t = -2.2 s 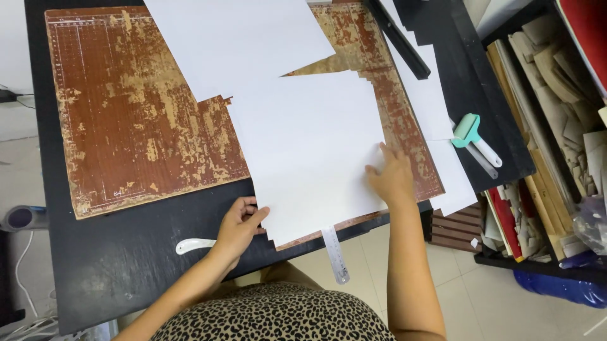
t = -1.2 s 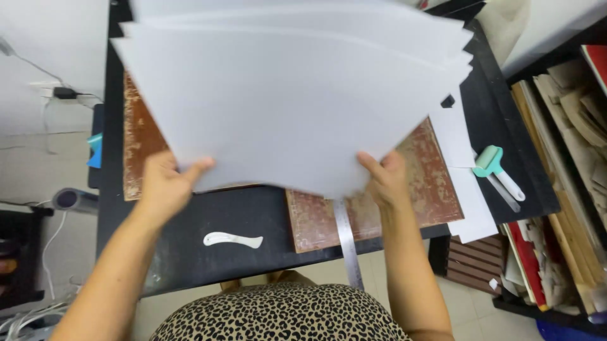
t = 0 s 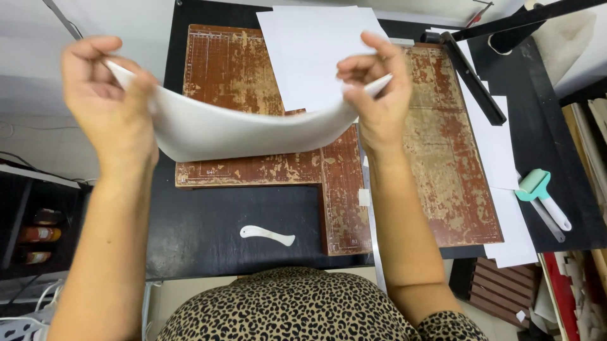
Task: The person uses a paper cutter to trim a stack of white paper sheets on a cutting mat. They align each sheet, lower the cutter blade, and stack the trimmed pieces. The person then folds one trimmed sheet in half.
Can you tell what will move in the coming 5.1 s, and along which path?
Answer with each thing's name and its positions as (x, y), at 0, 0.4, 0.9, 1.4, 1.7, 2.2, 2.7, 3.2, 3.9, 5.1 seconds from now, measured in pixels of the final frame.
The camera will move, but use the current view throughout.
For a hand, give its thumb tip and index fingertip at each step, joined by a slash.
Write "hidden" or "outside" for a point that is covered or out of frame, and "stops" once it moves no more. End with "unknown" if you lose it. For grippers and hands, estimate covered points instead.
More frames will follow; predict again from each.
stack of white paper sheets: (251, 131) (243, 116) (232, 106) (217, 140) (216, 144) (215, 137) stops
left hand: (148, 71)/(117, 55) (143, 106)/(116, 106) (195, 150)/(172, 139) (187, 176)/(154, 148) (240, 214)/(241, 182) (234, 186)/(237, 175) (217, 171)/(235, 146) (229, 173)/(241, 158) (236, 188)/(242, 171) (236, 198)/(245, 159)
right hand: (343, 84)/(359, 52) (354, 108)/(362, 101) (295, 137)/(303, 133) (268, 161)/(283, 138) (283, 177)/(293, 146) (304, 189)/(301, 179) (291, 193)/(290, 185) (295, 172)/(303, 160) (290, 163)/(294, 161) (287, 175)/(288, 171)

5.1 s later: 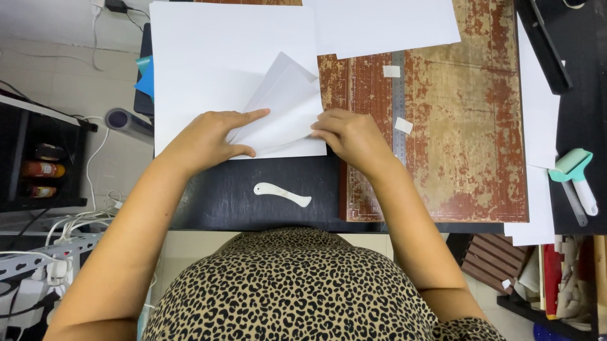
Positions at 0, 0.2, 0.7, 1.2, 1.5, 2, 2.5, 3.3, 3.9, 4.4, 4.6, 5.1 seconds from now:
left hand: (253, 156)/(266, 112) (252, 151)/(265, 112) (251, 127)/(262, 111) (254, 145)/(267, 114) (243, 128)/(269, 108) (258, 151)/(268, 124) (253, 141)/(270, 123) (246, 133)/(266, 111) (260, 159)/(270, 120) (259, 159)/(272, 121) (246, 134)/(269, 111) (258, 165)/(271, 124)
right hand: (312, 135)/(312, 129) (315, 150)/(320, 118) (317, 141)/(319, 137) (320, 121)/(326, 112) (316, 163)/(316, 139) (318, 128)/(322, 122) (317, 164)/(316, 139) (316, 158)/(321, 135) (314, 137)/(314, 136) (312, 139)/(321, 111) (312, 157)/(321, 136) (311, 149)/(313, 141)

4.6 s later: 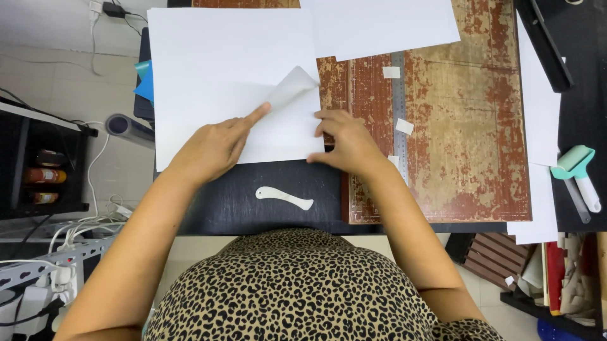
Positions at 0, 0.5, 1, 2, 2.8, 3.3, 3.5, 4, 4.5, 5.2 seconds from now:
left hand: (244, 135)/(267, 112) (257, 166)/(269, 125) (257, 158)/(266, 125) (259, 162)/(265, 124) (240, 133)/(267, 115) (258, 151)/(264, 129) (255, 139)/(265, 127) (255, 148)/(267, 132) (257, 164)/(264, 129) (249, 133)/(258, 126)
right hand: (311, 157)/(320, 135) (310, 149)/(312, 141) (310, 157)/(324, 116) (300, 141)/(311, 126) (307, 159)/(308, 141) (315, 131)/(313, 127) (316, 149)/(320, 127) (312, 153)/(314, 140) (308, 142)/(311, 141) (311, 148)/(308, 140)

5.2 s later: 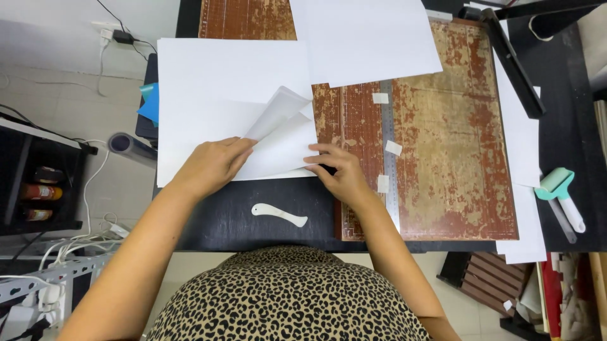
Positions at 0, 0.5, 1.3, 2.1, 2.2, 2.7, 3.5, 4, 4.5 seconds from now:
stack of white paper sheets: (236, 108) (236, 107) (237, 105) (242, 109) (239, 110) (194, 173) (195, 269) (205, 230) (216, 221)
white bone folder: (280, 213) (280, 213) (280, 213) (280, 213) (280, 213) (291, 211) (305, 209) (311, 223) (305, 226)
left hand: (249, 151)/(258, 145) (258, 165)/(267, 146) (258, 190)/(274, 145) (181, 126)/(150, 107) (178, 127)/(156, 120) (129, 207)/(127, 191) (137, 318)/(134, 296) (152, 258)/(146, 236) (153, 257)/(113, 244)
right hand: (307, 166)/(305, 158) (307, 146)/(311, 140) (308, 173)/(302, 161) (319, 129)/(329, 120) (309, 131)/(323, 116) (269, 210)/(284, 162) (307, 221)/(306, 202) (330, 240)/(326, 221) (313, 242)/(306, 223)

